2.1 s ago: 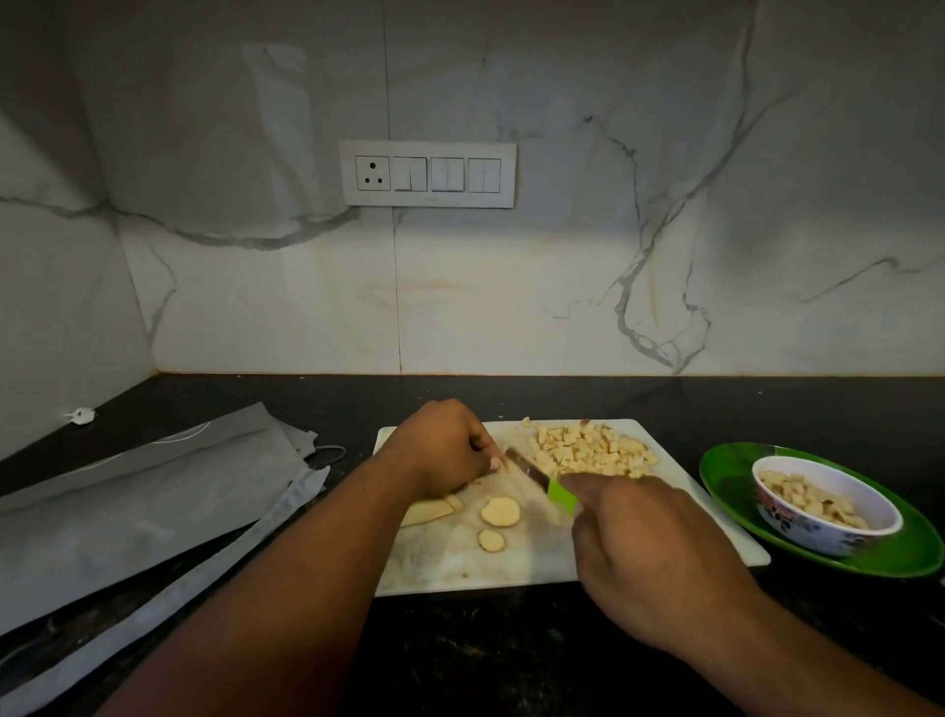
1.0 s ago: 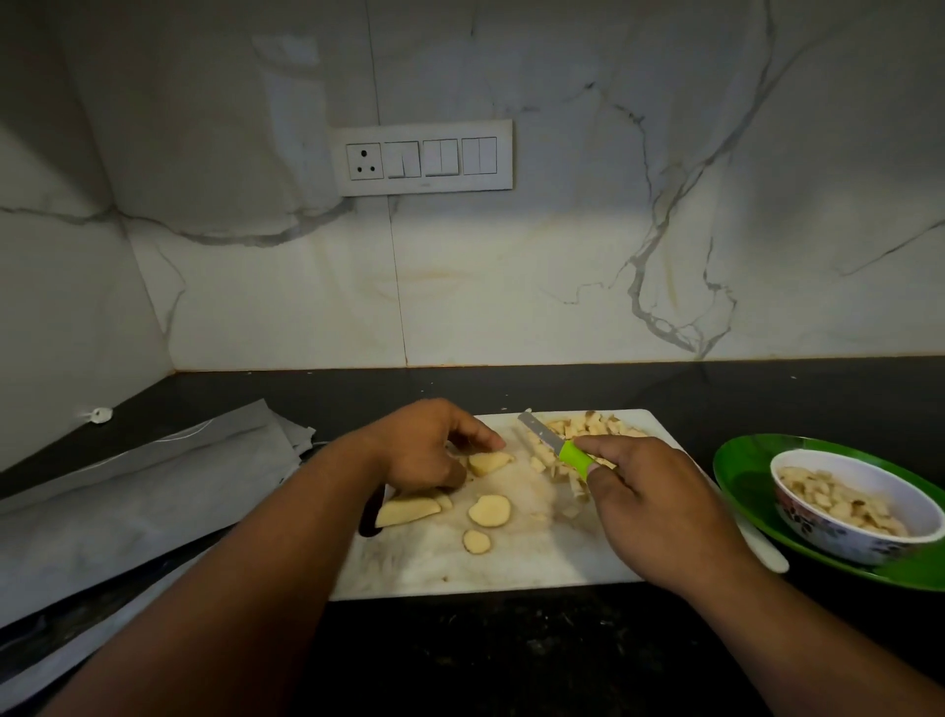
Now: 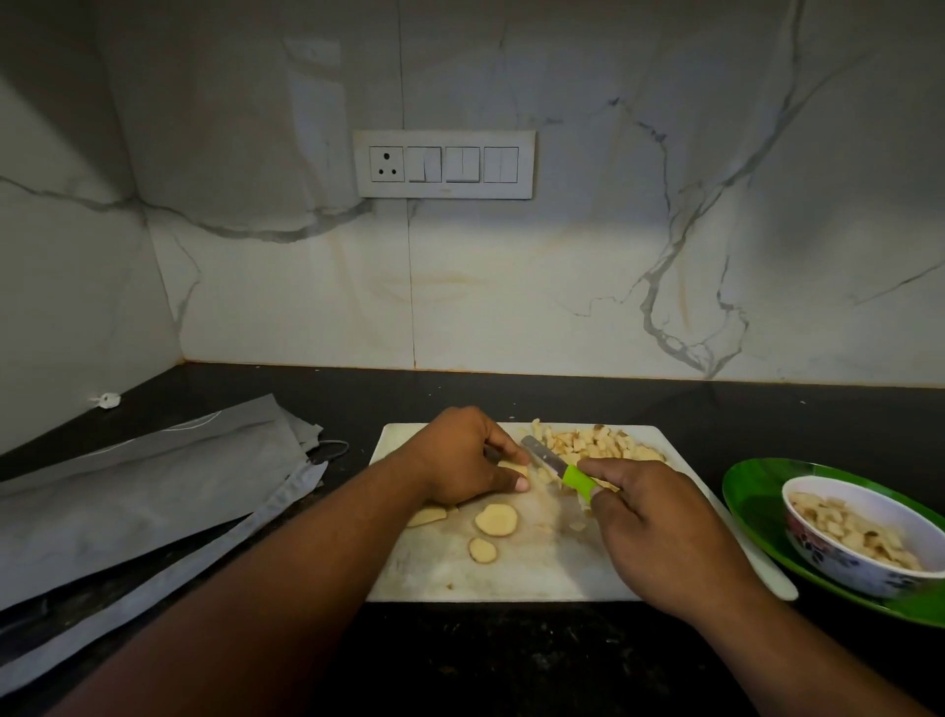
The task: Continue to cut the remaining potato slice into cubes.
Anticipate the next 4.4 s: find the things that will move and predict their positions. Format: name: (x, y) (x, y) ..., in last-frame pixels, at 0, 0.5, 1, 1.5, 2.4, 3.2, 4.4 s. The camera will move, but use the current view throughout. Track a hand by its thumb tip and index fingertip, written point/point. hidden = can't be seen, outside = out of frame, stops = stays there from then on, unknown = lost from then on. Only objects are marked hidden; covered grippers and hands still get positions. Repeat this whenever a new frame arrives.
green-handled knife: (567, 472) (548, 478) (532, 484) (545, 540) (531, 514) (521, 509) (530, 502)
left hand: (527, 479)/(529, 456) (516, 479)/(515, 464) (515, 476)/(517, 471) (517, 480)/(514, 467) (512, 475)/(507, 464) (500, 473)/(500, 467) (479, 431)/(489, 427)
right hand: (594, 477)/(573, 446) (561, 489)/(545, 440) (552, 518)/(530, 451) (556, 589)/(539, 498) (548, 554)/(530, 466) (542, 549)/(521, 465) (549, 546)/(535, 470)

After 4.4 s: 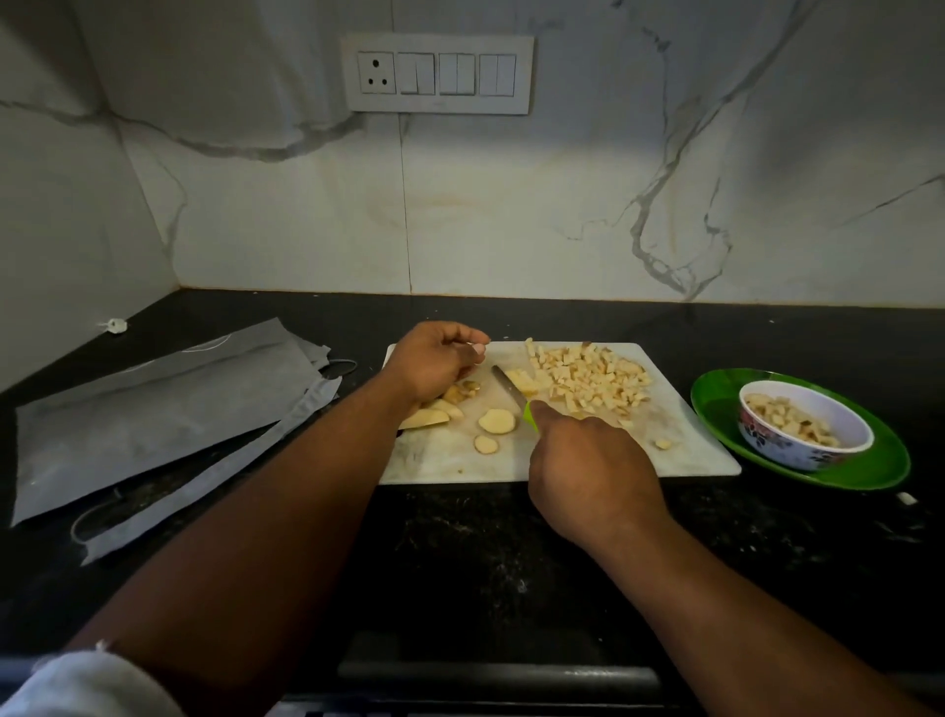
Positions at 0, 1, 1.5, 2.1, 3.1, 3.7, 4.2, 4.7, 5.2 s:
green-handled knife: (526, 405) (530, 369) (503, 377) (552, 386) (530, 403) (532, 384) (539, 406) (538, 397) (534, 385)
skin-on potato end piece: (455, 395) (455, 395) (455, 395) (455, 395) (455, 395) (455, 395) (455, 395) (481, 377) (494, 382)
small potato scrap: (471, 387) (471, 387) (471, 388) (522, 369) hidden hidden hidden hidden hidden
left hand: (478, 348)/(488, 344) (449, 383)/(458, 372) (459, 398)/(453, 383) (493, 388)/(477, 379) (440, 396)/(447, 383) (475, 374)/(497, 360) (433, 367)/(447, 354) (486, 385)/(487, 366) (490, 387)/(492, 373)
right hand: (542, 439)/(530, 379) (541, 379)/(530, 361) (511, 394)/(500, 336) (558, 405)/(546, 358) (532, 443)/(527, 377) (548, 410)/(534, 350) (544, 422)/(535, 365) (541, 419)/(536, 359) (543, 403)/(533, 358)

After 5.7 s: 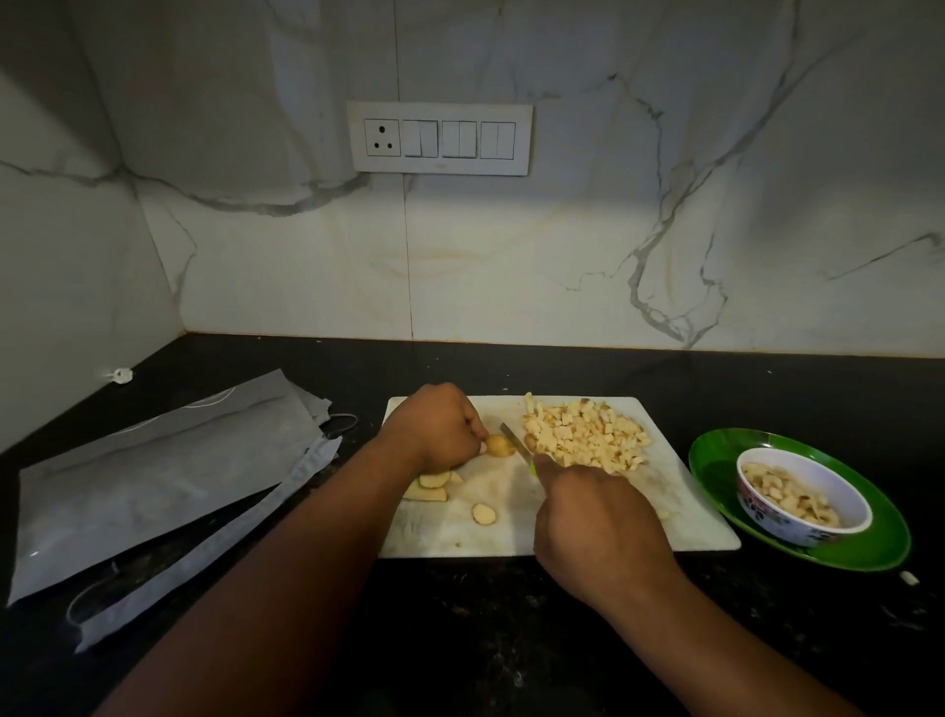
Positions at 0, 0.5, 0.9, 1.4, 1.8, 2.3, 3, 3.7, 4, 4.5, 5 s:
green-handled knife: (530, 460) (537, 457) (541, 491) (529, 473) (542, 466) (548, 515) (545, 482) (534, 472) (522, 482) (516, 457) (532, 491)
left hand: (482, 441)/(488, 436) (503, 445)/(505, 431) stops
right hand: (550, 493)/(531, 432) (553, 488)/(539, 426) (553, 517)/(535, 449) (539, 507)/(529, 441) (553, 497)/(541, 435) (547, 536)/(542, 466) (553, 506)/(545, 442) (540, 494)/(533, 441) (528, 512)/(522, 449) (517, 475)/(515, 436) (540, 516)/(537, 452)

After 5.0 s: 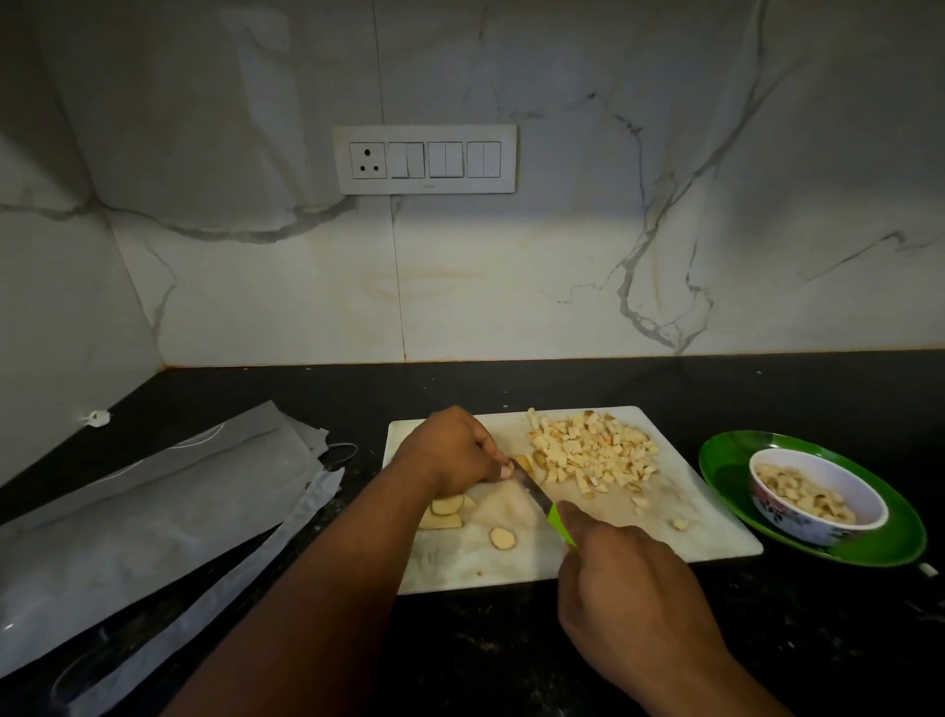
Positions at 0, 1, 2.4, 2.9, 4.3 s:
green-handled knife: (552, 512) (573, 542) (594, 533) (586, 529) (582, 523)
skin-on potato end piece: (518, 466) (531, 477) (528, 483) (515, 485) (517, 484)
left hand: (509, 470)/(504, 463) (523, 485)/(550, 451) (528, 495)/(528, 468) (508, 498)/(538, 452) (511, 485)/(518, 457)
right hand: (564, 537)/(553, 470) (581, 577)/(566, 496) (591, 572)/(568, 510) (589, 552)/(576, 485) (585, 552)/(578, 487)

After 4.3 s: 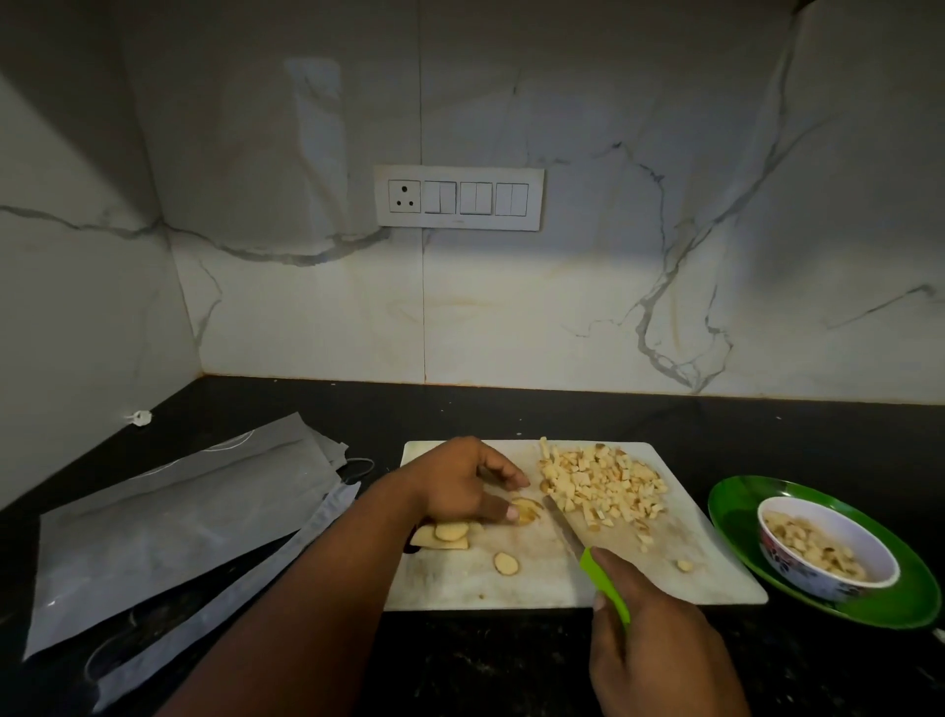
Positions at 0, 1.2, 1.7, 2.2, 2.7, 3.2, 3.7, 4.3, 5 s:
green-handled knife: (583, 554) (555, 549) (546, 541) (561, 587) (533, 545) (546, 552) (533, 550) (566, 547) (547, 551)
left hand: (519, 512)/(527, 484) (524, 509)/(527, 501) (519, 512)/(522, 506) (518, 511)/(520, 503) (512, 510)/(515, 502) (513, 513)/(509, 506) (512, 515)/(507, 508) (497, 490)/(515, 498) (502, 478)/(520, 460)
right hand: (585, 583)/(581, 518) (556, 589)/(555, 508) (540, 577)/(550, 501) (548, 611)/(561, 525) (527, 577)/(534, 508) (540, 588)/(546, 511) (531, 590)/(536, 515) (565, 586)/(572, 510) (543, 585)/(553, 509)

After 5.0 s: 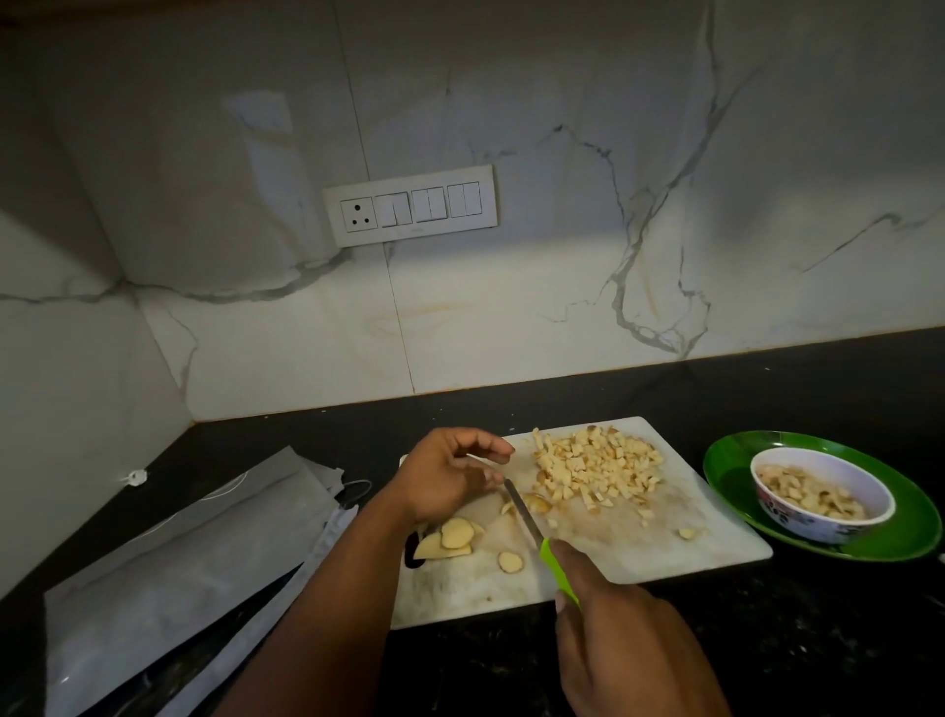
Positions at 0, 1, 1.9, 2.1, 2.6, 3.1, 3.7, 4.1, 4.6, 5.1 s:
green-handled knife: (542, 544) (569, 542) (542, 541) (565, 535) (533, 483) (548, 522) (533, 507) (533, 492) (537, 508) (524, 499)
skin-on potato end piece: (527, 506) (561, 500) hidden hidden hidden hidden hidden hidden hidden hidden
skin-on potato end piece: hidden hidden (469, 472) (485, 480) (498, 483) (503, 483) stops
left hand: (495, 478)/(509, 457) (485, 479)/(509, 458) (476, 473)/(479, 448) (484, 478)/(487, 453) (494, 486)/(498, 473) (501, 486)/(495, 475) (504, 488)/(499, 476) (517, 489)/(502, 484) (509, 487)/(500, 486) (506, 492)/(502, 485)
right hand: (541, 578)/(543, 501) (561, 581)/(561, 503) (547, 580)/(542, 500) (563, 574)/(570, 491) (548, 499)/(534, 472) (560, 535)/(540, 495) (540, 532)/(527, 484) (541, 498)/(539, 480) (551, 534)/(532, 487) (529, 526)/(521, 480)

